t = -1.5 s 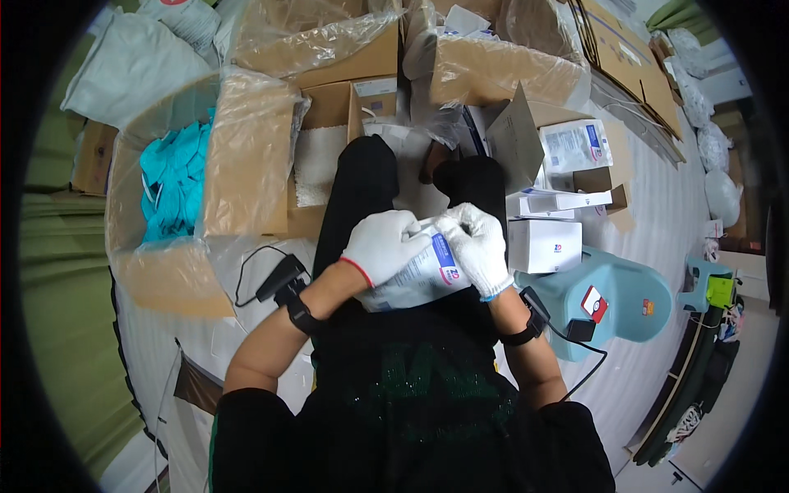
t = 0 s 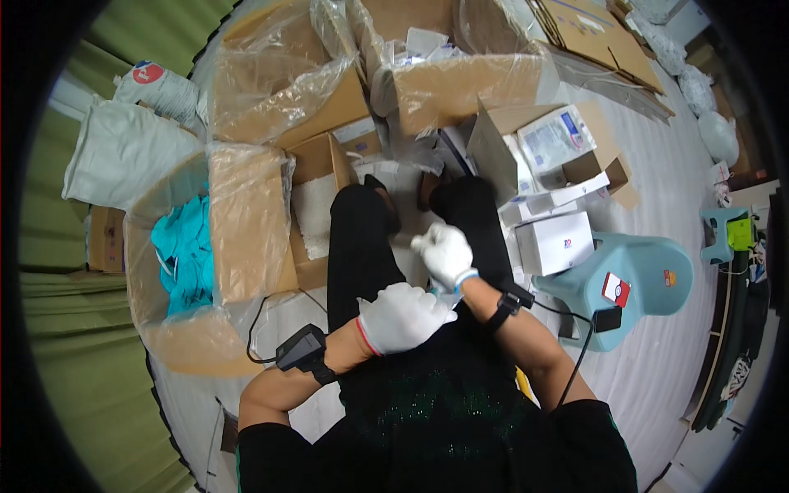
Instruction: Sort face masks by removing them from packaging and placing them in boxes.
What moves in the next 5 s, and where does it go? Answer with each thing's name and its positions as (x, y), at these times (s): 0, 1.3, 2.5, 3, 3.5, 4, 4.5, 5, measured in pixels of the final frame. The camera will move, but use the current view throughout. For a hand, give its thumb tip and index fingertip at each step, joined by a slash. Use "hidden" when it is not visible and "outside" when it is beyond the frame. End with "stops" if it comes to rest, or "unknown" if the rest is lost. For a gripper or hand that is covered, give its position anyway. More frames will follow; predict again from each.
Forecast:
white and blue mask packets: (441, 293) (415, 243) (423, 239) (420, 237) (416, 235) (415, 245) (412, 264) (473, 26)
teal face masks: hidden (411, 272) (394, 266) (375, 289) (355, 314) (355, 337) (340, 319) (276, 234)
bunch of white mask straps: hidden hidden hidden hidden hidden hidden (319, 237) (293, 273)
left hand: (436, 316)/(437, 317) (397, 261)/(385, 247) (374, 284)/(366, 278) (359, 269)/(359, 246) (349, 260)/(346, 240) (372, 274)/(378, 260) (356, 265)/(351, 261) (256, 251)/(265, 261)
right hand: (419, 238)/(431, 243) (450, 251)/(442, 243) (457, 246)/(449, 239) (456, 250)/(446, 250) (454, 253)/(445, 258) (452, 251)/(445, 257) (443, 248)/(435, 244) (491, 29)/(488, 30)

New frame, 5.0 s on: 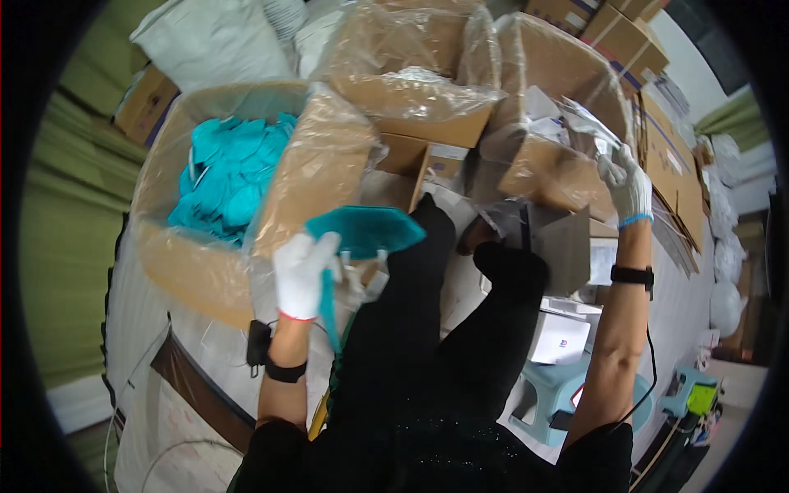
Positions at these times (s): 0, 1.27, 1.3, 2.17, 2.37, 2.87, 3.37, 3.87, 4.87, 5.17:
white and blue mask packets: (589, 123) (550, 111) stops
teal face masks: (364, 230) (475, 236) (467, 236) (429, 251) (419, 255) (411, 252) (479, 269) (454, 244) (418, 249) (398, 204)
bunch of white mask straps: (362, 277) (450, 308) (449, 330) (400, 293) (412, 304) (493, 343) (474, 323) (436, 309) (510, 352) (511, 356)
left hand: (334, 235)/(336, 249) (450, 222)/(444, 223) (444, 219)/(438, 222) (429, 223)/(411, 234) (418, 222)/(406, 236) (409, 215)/(397, 229) (464, 251)/(482, 258) (432, 217)/(432, 215) (410, 216)/(400, 226) (374, 203)/(364, 196)
right hand: (616, 150)/(611, 147) (465, 273)/(456, 274) (458, 277)/(449, 278) (393, 282)/(393, 294) (412, 285)/(409, 301) (477, 349)/(490, 328) (510, 277)/(504, 269) (443, 274)/(432, 295) (511, 341)/(505, 362) (511, 345)/(504, 364)

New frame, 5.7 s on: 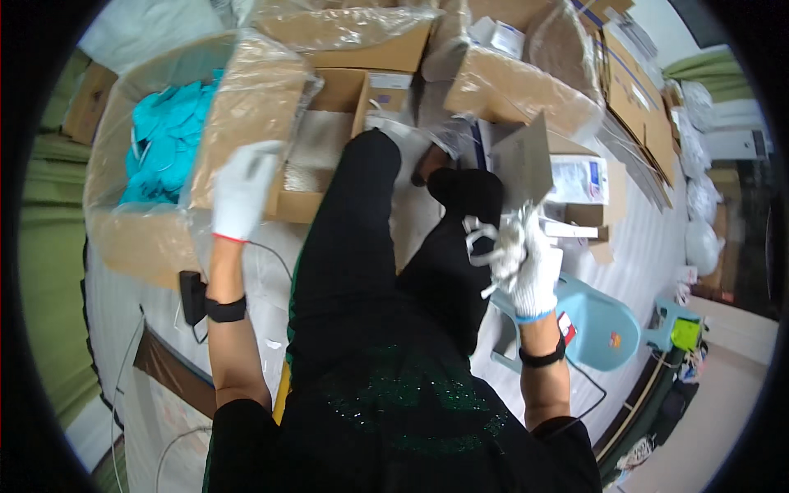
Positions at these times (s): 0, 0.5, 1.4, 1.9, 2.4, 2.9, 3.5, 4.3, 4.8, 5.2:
bunch of white mask straps: (501, 250) (521, 256) (514, 261) (487, 257) (467, 323) (506, 340) (531, 226) (504, 236) (496, 243) (460, 355)
left hand: (272, 161)/(276, 145) (459, 260)/(495, 238) (474, 275)/(472, 289) (435, 276)/(429, 281) (462, 309)/(449, 314) (331, 240)/(326, 235) (455, 214)/(461, 219) (487, 242)/(498, 263) (478, 297)/(468, 298) (439, 345)/(426, 336)
right hand: (533, 219)/(522, 241) (556, 210)/(548, 237) (546, 218)/(540, 238) (532, 239)/(526, 222) (461, 296)/(456, 320) (528, 331)/(525, 340) (579, 179)/(580, 216) (535, 211)/(516, 231) (523, 210)/(506, 224) (446, 360)/(466, 359)

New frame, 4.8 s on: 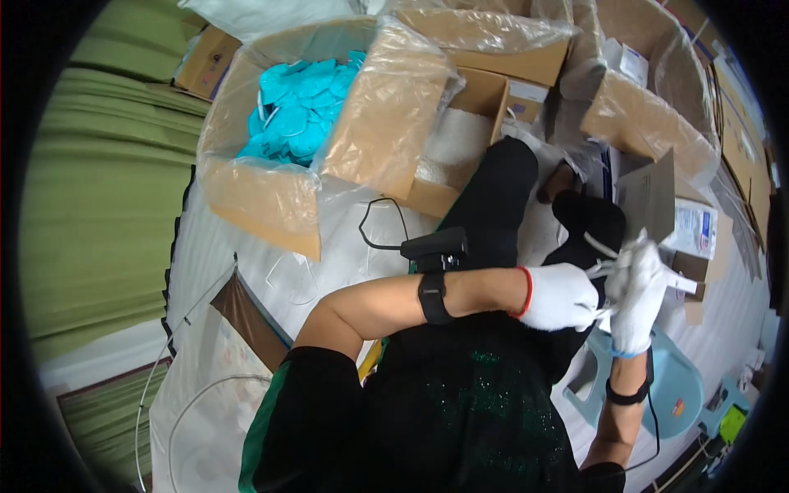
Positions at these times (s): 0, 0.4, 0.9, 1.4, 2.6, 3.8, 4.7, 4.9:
bunch of white mask straps: (614, 274) (554, 377) (605, 364) (567, 237) outside hidden hidden hidden
white and blue mask packets: (693, 228) (693, 228) (693, 228) (693, 228) (693, 228) (683, 237) (654, 224) (711, 235)
left hand: (586, 323)/(575, 323) (541, 362)/(530, 350) (491, 228)/(481, 229) (579, 197)/(597, 209) outside (477, 27)/(479, 18) (503, 87)/(507, 80) (542, 102)/(547, 84)
right hand: (643, 246)/(626, 257) (538, 379)/(555, 383) (595, 381)/(597, 371) (611, 187)/(594, 203) (602, 258)/(585, 244) (694, 246)/(689, 250) (670, 212)/(672, 211) (733, 248)/(737, 246)

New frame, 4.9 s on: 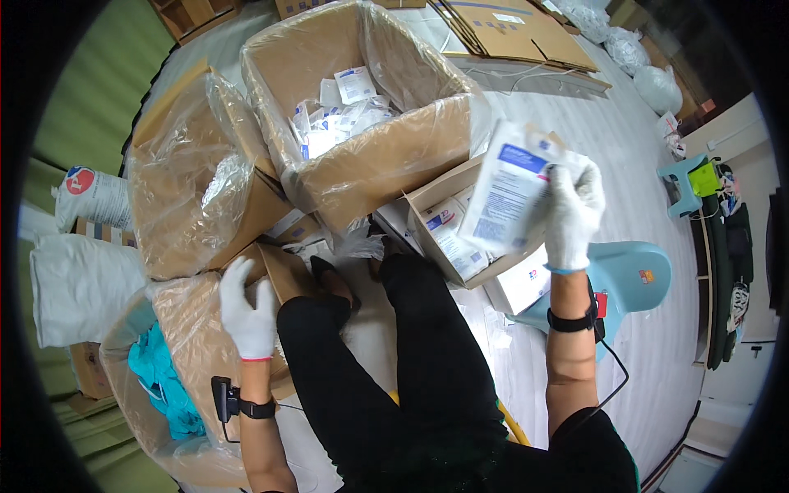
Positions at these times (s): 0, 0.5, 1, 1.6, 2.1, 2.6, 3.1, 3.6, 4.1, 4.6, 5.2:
white and blue mask packets: (515, 187) (430, 318) (344, 382) (396, 382) (397, 401) (366, 400) (381, 418) (375, 378) (328, 372) (373, 402) (374, 355)
teal face masks: hidden hidden hidden hidden hidden hidden hidden (365, 388) (329, 366) (360, 410) (199, 444)
bunch of white mask straps: hidden hidden hidden hidden hidden hidden hidden hidden hidden (364, 384) (218, 413)
left hand: (263, 285)/(252, 265) (415, 330)/(408, 310) (311, 384)/(312, 377) (382, 382)/(374, 375) (395, 387)/(389, 384) (405, 432)/(393, 431) (382, 392)/(370, 388) (333, 437)/(335, 439) (264, 407)/(287, 391) (353, 446)/(337, 412) (159, 451)/(157, 432)
right hand: (552, 170)/(555, 159) (468, 290)/(473, 271) (486, 236)/(486, 238) (390, 351)/(393, 335) (381, 364)/(391, 368) (379, 349)/(386, 358) (373, 383)/(377, 379) (383, 290)/(379, 301) (368, 410)/(362, 376) (400, 375)/(393, 374) (414, 363)/(403, 359)

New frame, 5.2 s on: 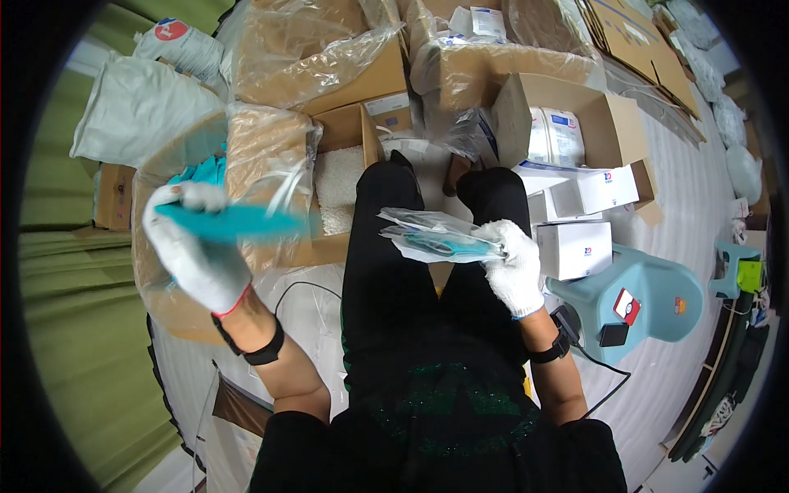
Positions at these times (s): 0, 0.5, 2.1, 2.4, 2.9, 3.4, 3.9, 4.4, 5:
white and blue mask packets: (440, 237) (442, 237) (475, 27) stops
teal face masks: (232, 222) (359, 306) (365, 181) (356, 223) (411, 183) (394, 204) (384, 199) (370, 221) (454, 241)
bunch of white mask straps: (281, 191) hidden (389, 207) (365, 203) (413, 266) (442, 291) (376, 239) (503, 236) (474, 310)
left hand: (174, 212)/(189, 188) (399, 251)/(399, 239) (285, 171)/(320, 157) (293, 179)/(334, 182) (372, 155)/(373, 173) (373, 170)/(373, 183) (381, 184)/(365, 200) (358, 193)/(356, 193) (480, 233)/(482, 257)
right hand: (487, 246)/(481, 235) (487, 242)/(481, 231) (416, 167)/(404, 161) (379, 268)/(368, 221) (396, 222)/(392, 224) (437, 271)/(445, 285) (368, 224)/(366, 241) (481, 243)/(501, 232) (487, 241)/(476, 215)

